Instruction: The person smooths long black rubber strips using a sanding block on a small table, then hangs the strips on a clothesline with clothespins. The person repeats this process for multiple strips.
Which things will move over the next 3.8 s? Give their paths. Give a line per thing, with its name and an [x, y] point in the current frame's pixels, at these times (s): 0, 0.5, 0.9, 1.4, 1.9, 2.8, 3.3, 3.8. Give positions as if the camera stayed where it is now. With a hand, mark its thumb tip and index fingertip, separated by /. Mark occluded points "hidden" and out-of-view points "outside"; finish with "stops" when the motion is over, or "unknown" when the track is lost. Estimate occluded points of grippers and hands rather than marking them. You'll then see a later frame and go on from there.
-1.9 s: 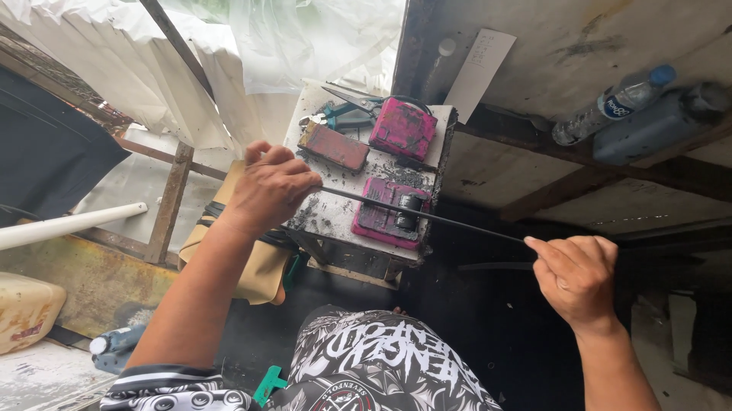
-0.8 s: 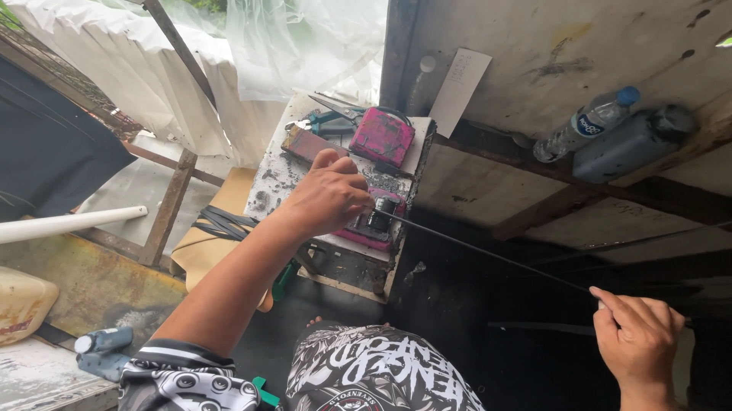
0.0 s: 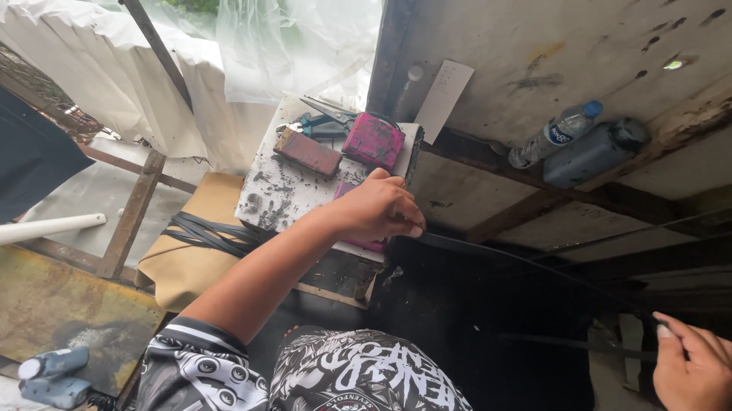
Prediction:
long black rubber strip: [583, 282] [563, 288] [556, 277] [554, 259] [506, 275] [331, 229] [19, 287] outside
left hand: [420, 236]/[418, 232] [393, 228]/[397, 228] [375, 225]/[373, 234] [346, 232]/[348, 238] [292, 251]/[290, 260] [147, 337]/[161, 325] outside outside
right hand: [671, 326]/[661, 314] [656, 323]/[646, 311] [655, 320]/[646, 305] [633, 333]/[630, 320] [589, 350]/[585, 330] [360, 284]/[350, 274] [145, 340]/[115, 329] outside

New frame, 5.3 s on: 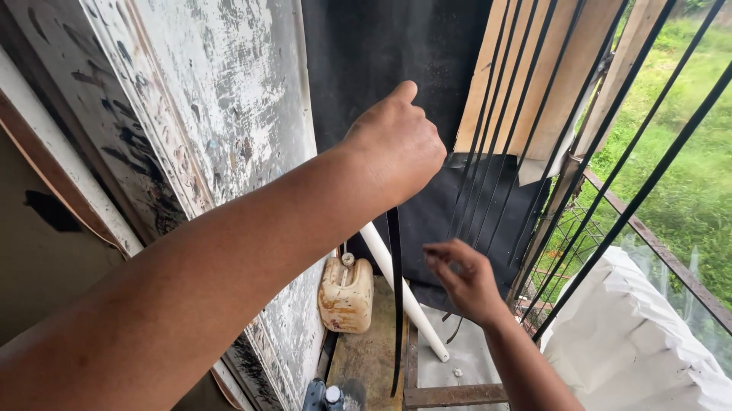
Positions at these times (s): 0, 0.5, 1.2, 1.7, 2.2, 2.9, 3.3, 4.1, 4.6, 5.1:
long black rubber strip: [396, 251] [387, 258] [384, 187] [386, 166] [387, 165] [396, 159] [408, 127] [409, 115] [392, 126] [407, 110]
left hand: [394, 160]/[393, 166] [414, 158]/[415, 168] [270, 203]/[273, 196] [232, 238]/[236, 221] [238, 246]/[236, 221] [311, 195]/[307, 183] [398, 8]/outside outside outside outside
right hand: [427, 262]/[423, 250] [397, 207]/[397, 203] [393, 146]/[395, 146] [401, 105]/[404, 99] [411, 66]/[412, 66] [426, 49]/[428, 45] [429, 58]/[434, 55] [422, 85]/[424, 79] [411, 69]/[413, 64] [429, 37]/[431, 29]

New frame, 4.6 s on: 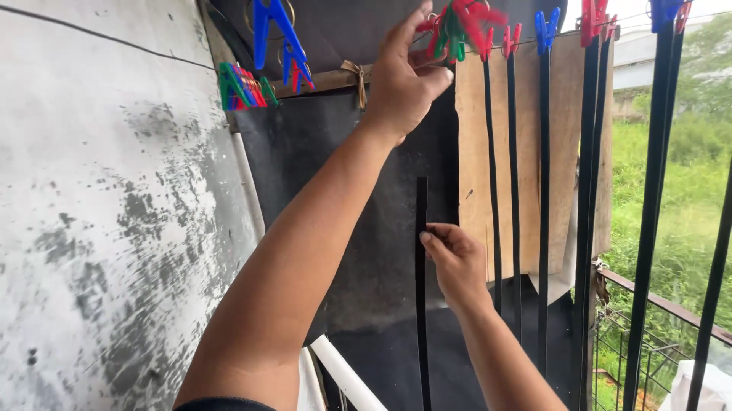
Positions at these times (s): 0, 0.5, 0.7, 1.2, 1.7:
long black rubber strip: [421, 314] [437, 288] [448, 248] [472, 235] [488, 234]
small red clothespin: [429, 24] [442, 26] [443, 32] [453, 48] [460, 53]
left hand: [445, 72]/[429, 4] [442, 43]/[441, 5] [423, 47]/[430, 23] [435, 10]/[436, 31] [444, 14]/[444, 38]
right hand: [425, 234]/[423, 226] [439, 195]/[437, 185] [451, 164]/[448, 151] [471, 129]/[468, 120] [482, 118]/[477, 105]

